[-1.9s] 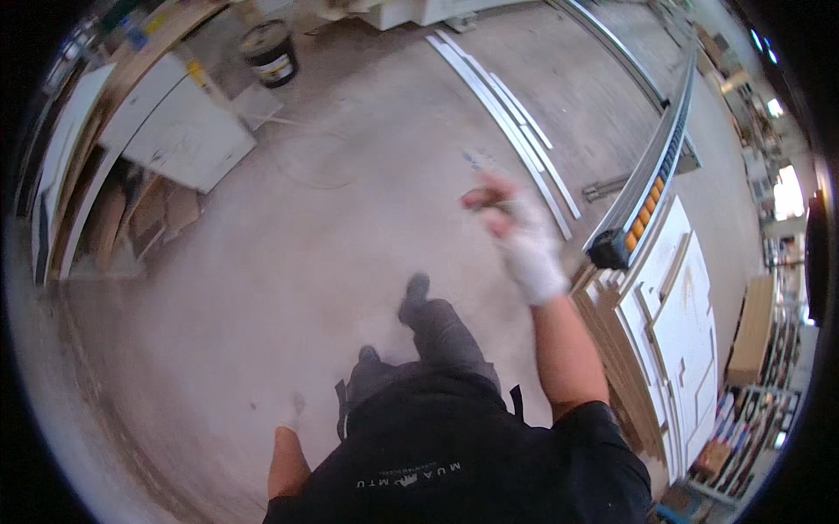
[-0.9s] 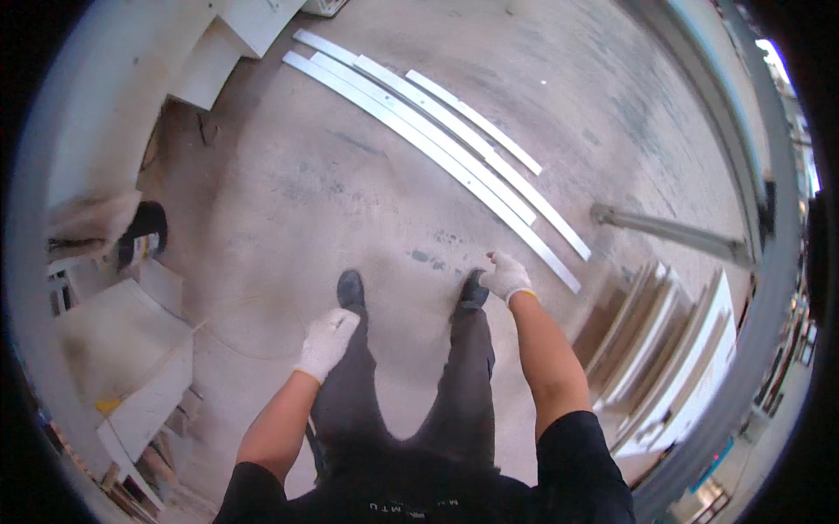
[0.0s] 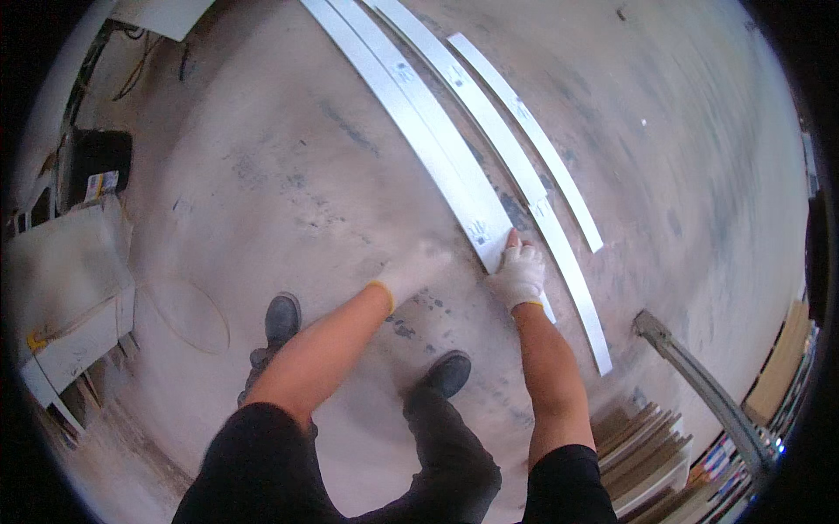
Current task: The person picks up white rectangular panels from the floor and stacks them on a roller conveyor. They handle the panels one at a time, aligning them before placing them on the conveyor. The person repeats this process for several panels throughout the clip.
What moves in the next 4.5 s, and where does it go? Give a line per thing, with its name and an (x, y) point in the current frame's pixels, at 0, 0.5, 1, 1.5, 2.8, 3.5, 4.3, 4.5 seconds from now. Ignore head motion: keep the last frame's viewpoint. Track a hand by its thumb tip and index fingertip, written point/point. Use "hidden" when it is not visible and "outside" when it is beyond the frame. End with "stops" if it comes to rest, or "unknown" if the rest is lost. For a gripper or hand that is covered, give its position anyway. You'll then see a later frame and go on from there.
long white strip panel: (456, 196) (409, 258) (418, 261) (415, 291) outside outside hidden hidden
medium white strip panel: (439, 121) (409, 155) (408, 166) (385, 161) outside outside hidden hidden
short white strip panel: (472, 97) (472, 97) (457, 79) (460, 199) outside hidden hidden hidden
left hand: (453, 258)/(442, 251) (403, 256)/(449, 252) (425, 264)/(459, 262) (420, 302)/(448, 292) outside outside unknown
right hand: (490, 277)/(519, 230) (441, 355)/(472, 297) (509, 185)/(533, 161) (486, 379)/(504, 344) outside outside unknown

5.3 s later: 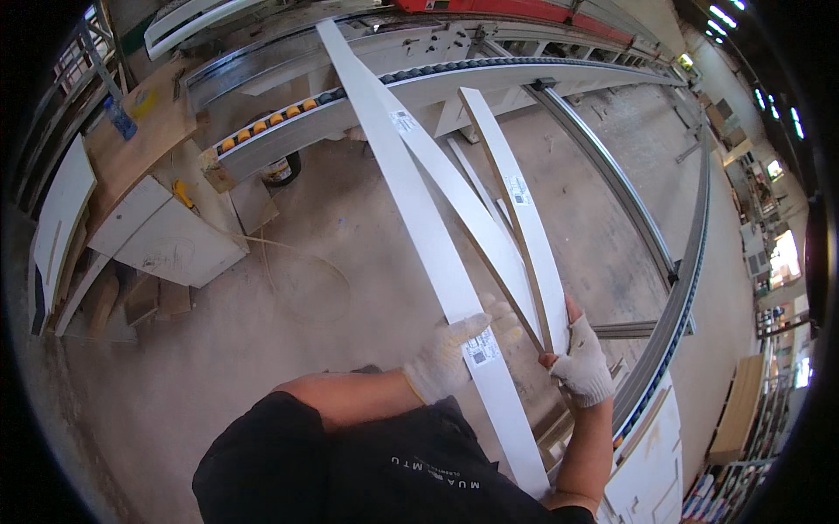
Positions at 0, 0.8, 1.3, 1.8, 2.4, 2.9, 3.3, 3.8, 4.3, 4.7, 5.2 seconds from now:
long white strip panel: (459, 301) (467, 270) (464, 293) (453, 243) (412, 156) (395, 165) (390, 165) (391, 166) (373, 146) stops
medium white strip panel: (469, 210) (451, 160) (457, 202) (420, 163) (386, 100) (390, 122) (387, 122) (387, 124) (369, 111) stops
short white strip panel: (524, 207) (488, 147) (473, 160) (453, 135) (437, 101) (381, 75) (385, 77) (374, 77) (363, 74) (368, 68) (367, 68)
left hand: (479, 318)/(494, 302) (476, 268)/(491, 255) (449, 258)/(464, 256) (408, 172)/(415, 164) (416, 155)/(444, 157) (390, 159)/(431, 156) (388, 166)/(423, 161) (380, 159)/(411, 159) (388, 169)/(417, 166) (412, 179)/(434, 179) (337, 151)/(343, 149)
right hand: (542, 361)/(562, 295) (506, 264)/(521, 212) (470, 246)/(478, 216) (481, 248)/(498, 198) (505, 257)/(522, 187) (434, 150)/(428, 104) (430, 155)/(433, 112) (399, 129)/(415, 94) (313, 82)/(341, 52) (319, 78)/(338, 49) (313, 80)/(333, 52)

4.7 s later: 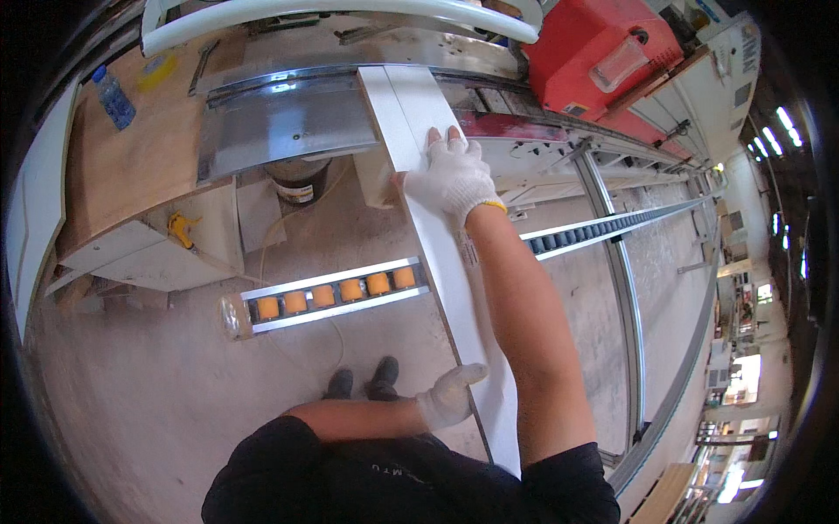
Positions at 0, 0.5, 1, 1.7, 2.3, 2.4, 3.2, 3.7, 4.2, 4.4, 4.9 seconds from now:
long white strip panel: (459, 314) (449, 309) (436, 282) (429, 283) (437, 283) (435, 282) (449, 289) (451, 243) (486, 217) (500, 220) (503, 201)
medium white strip panel: (469, 262) (460, 257) (457, 242) (456, 247) (461, 250) (457, 250) (466, 252) (457, 204) (477, 174) (487, 169) (486, 153)
short white strip panel: (475, 190) (473, 187) (470, 179) (470, 186) (471, 184) (472, 182) (469, 178) (464, 150) (480, 144) (492, 148) (491, 134)
left hand: (477, 366)/(496, 365) (415, 335)/(420, 326) (411, 119)/(407, 95) (417, 113)/(408, 89) (416, 108)/(416, 92) (413, 107)/(415, 92) (410, 102)/(413, 97) (211, 119)/(214, 101) unknown
right hand: (406, 175)/(441, 130) (398, 176)/(434, 132) (418, 163)/(437, 131) (435, 139)/(435, 117) (399, 146)/(443, 116) (399, 146)/(443, 117) (393, 154)/(443, 114) (405, 147)/(445, 111) (446, 162)/(473, 120) (470, 171)/(484, 124) (466, 168)/(490, 129)

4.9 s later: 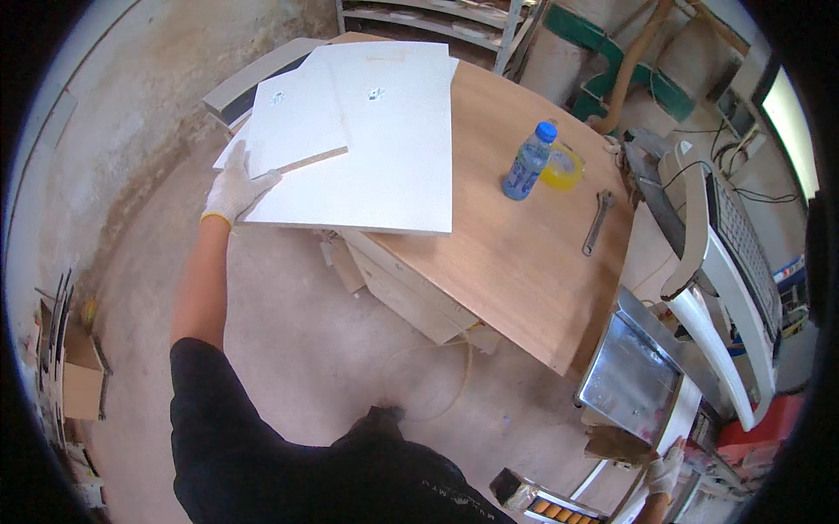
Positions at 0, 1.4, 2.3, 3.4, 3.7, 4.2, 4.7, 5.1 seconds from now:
long white strip panel: (645, 487) (619, 509) outside outside outside outside outside outside
medium white strip panel: (666, 452) (639, 494) (618, 504) (607, 505) (603, 511) (599, 520) (598, 520) outside
short white strip panel: (679, 443) (665, 466) (659, 464) (645, 476) (642, 479) (641, 486) (637, 490) (635, 496)
wide white rectangular panel: (296, 121) (283, 118) (551, 470) (610, 450) (597, 432) (587, 429) (588, 433) (591, 438)
left hand: (276, 169)/(244, 153) (225, 130)/(231, 131) (456, 508)/(462, 495) (561, 477)/(523, 486) (595, 430)/(563, 427) (588, 417)/(574, 414) (591, 420)/(576, 419) (589, 424)/(576, 422)
right hand: (650, 454)/(681, 436) (646, 452)/(680, 435) (649, 434)/(675, 424) (655, 428)/(675, 417) (655, 431)/(676, 419) (663, 435)/(681, 429) (662, 442)/(659, 446) (660, 451)/(648, 460)

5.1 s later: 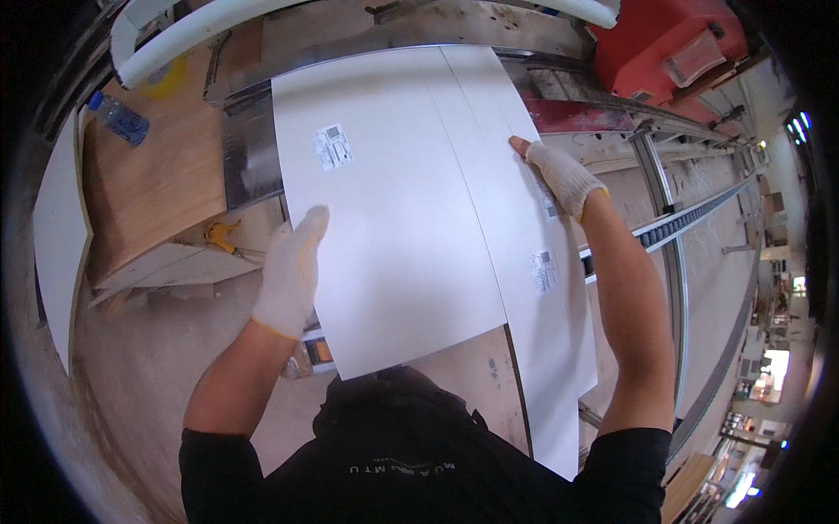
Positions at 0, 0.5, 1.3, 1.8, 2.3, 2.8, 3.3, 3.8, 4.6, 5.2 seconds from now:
long white strip panel: (527, 321) (529, 329) (521, 326) (520, 321) (521, 319) (516, 325) (520, 327) (517, 324) (522, 329) (544, 351)
medium white strip panel: (548, 286) (552, 296) (543, 294) (542, 286) (544, 287) (541, 293) (543, 293) (540, 287) (545, 294) (557, 304)
short white strip panel: (553, 216) (558, 222) (547, 218) (549, 215) (548, 215) (547, 223) (548, 221) (546, 216) (552, 224) (553, 248)
wide white rectangular panel: (383, 210) (382, 216) (367, 213) (376, 211) (376, 207) (364, 210) (371, 206) (363, 205) (383, 234) (383, 234)
left hand: (319, 208)/(331, 215) (321, 219)/(335, 220) (305, 220)/(317, 227) (312, 210)/(319, 214) (312, 206)/(325, 203) (309, 210)/(326, 215) (320, 214)/(329, 214) (311, 206)/(315, 210) (504, 114)/(507, 89) (500, 107)/(507, 99)
right hand: (512, 144)/(527, 166) (517, 147)/(529, 169) (512, 142)/(534, 170) (510, 137)/(524, 161) (511, 138)/(526, 164) (508, 145)/(527, 176) (510, 139)/(531, 173) (510, 142)/(535, 157) (511, 149)/(542, 158) (564, 429)/(614, 388)

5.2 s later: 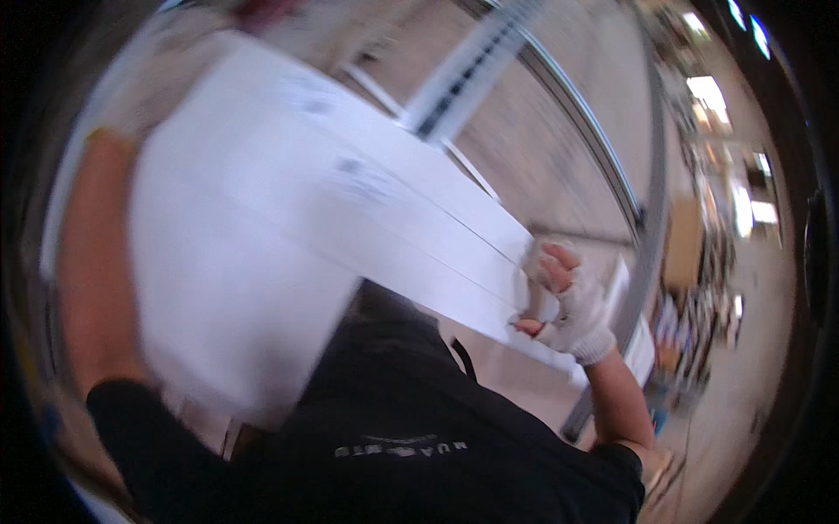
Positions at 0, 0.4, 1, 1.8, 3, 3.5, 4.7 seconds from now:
long white strip panel: (426, 282) (446, 236) (429, 206) (426, 201) (415, 187) (414, 188) (426, 193)
medium white strip panel: (406, 220) (417, 172) (421, 151) (420, 149) (398, 137) (401, 142) (423, 147)
short white strip panel: (380, 138) (385, 106) (379, 74) (382, 73) (357, 58) (359, 60) (382, 77)
wide white rectangular panel: (229, 288) (229, 288) (229, 288) (229, 288) (227, 197) (226, 202) (231, 204)
left hand: (214, 60)/(220, 43) (242, 19)/(242, 13) (277, 16)/(276, 9) (280, 13)/(278, 8) (200, 320)/(202, 315) (198, 292)/(210, 276) (201, 294)/(214, 279)
right hand: (516, 321)/(543, 255) (556, 317)/(563, 291) (539, 324)/(561, 280) (522, 142)/(527, 106) (203, 91)/(224, 20) (216, 69)/(231, 17) (289, 22)/(323, 27)

